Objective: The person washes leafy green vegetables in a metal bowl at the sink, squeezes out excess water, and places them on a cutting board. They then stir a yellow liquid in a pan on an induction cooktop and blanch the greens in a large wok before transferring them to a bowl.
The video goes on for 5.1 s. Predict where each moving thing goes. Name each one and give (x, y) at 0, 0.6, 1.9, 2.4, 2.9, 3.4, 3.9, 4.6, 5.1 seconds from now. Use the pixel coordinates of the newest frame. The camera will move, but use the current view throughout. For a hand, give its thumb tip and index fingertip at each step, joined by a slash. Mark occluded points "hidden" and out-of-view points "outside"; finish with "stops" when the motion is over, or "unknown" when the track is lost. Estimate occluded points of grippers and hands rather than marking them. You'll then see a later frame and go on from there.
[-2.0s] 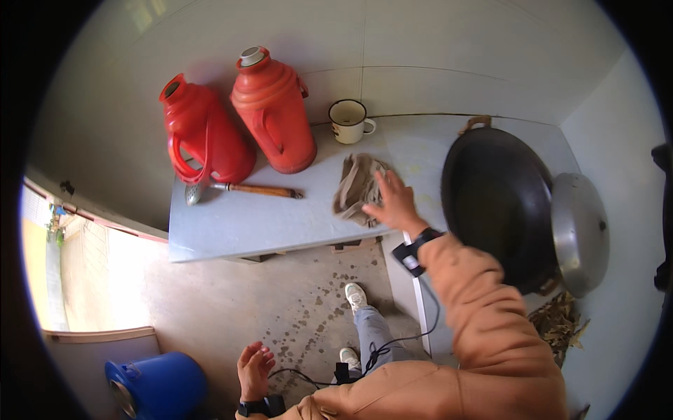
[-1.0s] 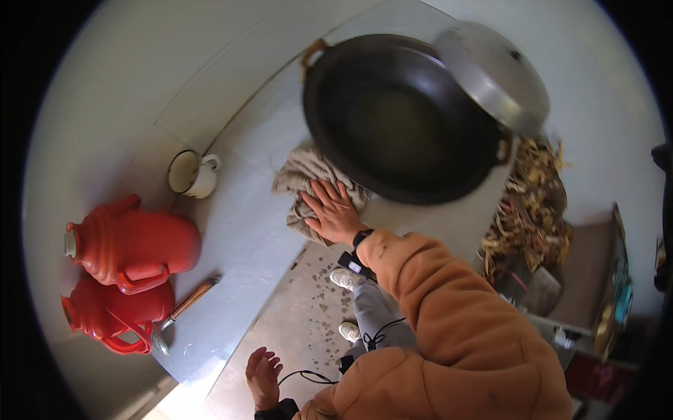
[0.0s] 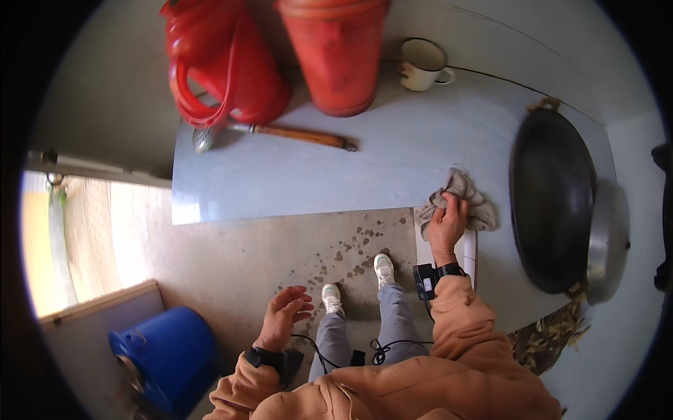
grey-brown cleaning cloth: (456, 207) (230, 288) (220, 350) (242, 330) (516, 207) (539, 171) (547, 167) outside outside
wooden steamer rack: hidden hidden (277, 317) (600, 226) (589, 178) (593, 179) (615, 192) hidden hidden
left hand: (299, 301)/(304, 290) (229, 311)/(242, 298) (198, 336)/(208, 337) (222, 285)/(240, 308) (528, 154)/(519, 204) (542, 131)/(547, 157) (557, 139)/(552, 153) outside outside
right hand: (438, 204)/(439, 192) (233, 293)/(227, 281) (348, 340)/(336, 320) (558, 290)/(571, 265) (557, 206)/(563, 197) (555, 203)/(561, 195) (574, 200)/(582, 195) outside outside

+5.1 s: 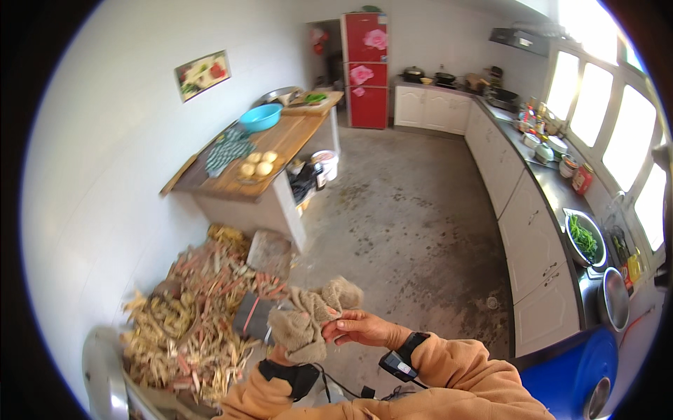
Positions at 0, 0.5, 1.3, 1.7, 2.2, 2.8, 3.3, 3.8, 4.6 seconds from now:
grey-brown cleaning cloth: (311, 317) (333, 156) (294, 115) hidden hidden hidden hidden hidden hidden
red middle fridge door with a pink rose: (367, 75) (367, 75) (367, 75) (367, 75) (367, 75) (367, 75) (371, 79) (370, 77) (398, 84)
left hand: (307, 316)/(324, 308) (328, 145)/(341, 145) (291, 112)/(289, 115) (304, 95)/(302, 96) (348, 75)/(348, 76) (360, 69)/(359, 70) (352, 73)/(349, 72) (352, 75)/(349, 73) (368, 75)/(368, 74)
right hand: (335, 323)/(319, 325) (337, 156)/(334, 155) (321, 99)/(319, 104) (382, 87)/(381, 89) (379, 77)/(378, 78) (381, 72)/(380, 73) (382, 74)/(382, 75) (379, 73)/(378, 74) (403, 86)/(403, 87)

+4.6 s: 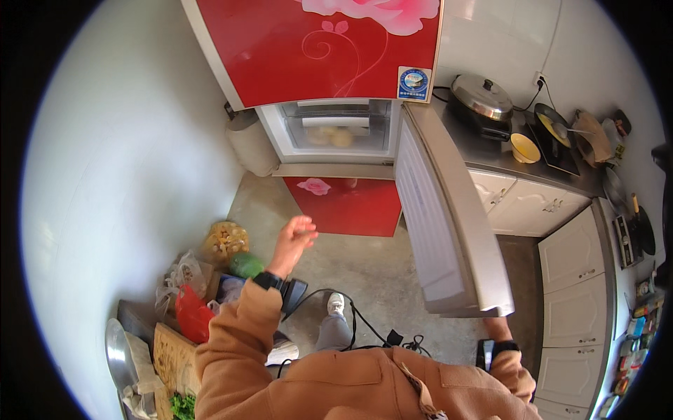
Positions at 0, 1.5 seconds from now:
red middle fridge door with a pink rose: (447, 215) (443, 165)
left hand: (309, 234)/(309, 221) (329, 140)/(331, 143)
right hand: (479, 301)/(477, 292) (371, 172)/(369, 173)

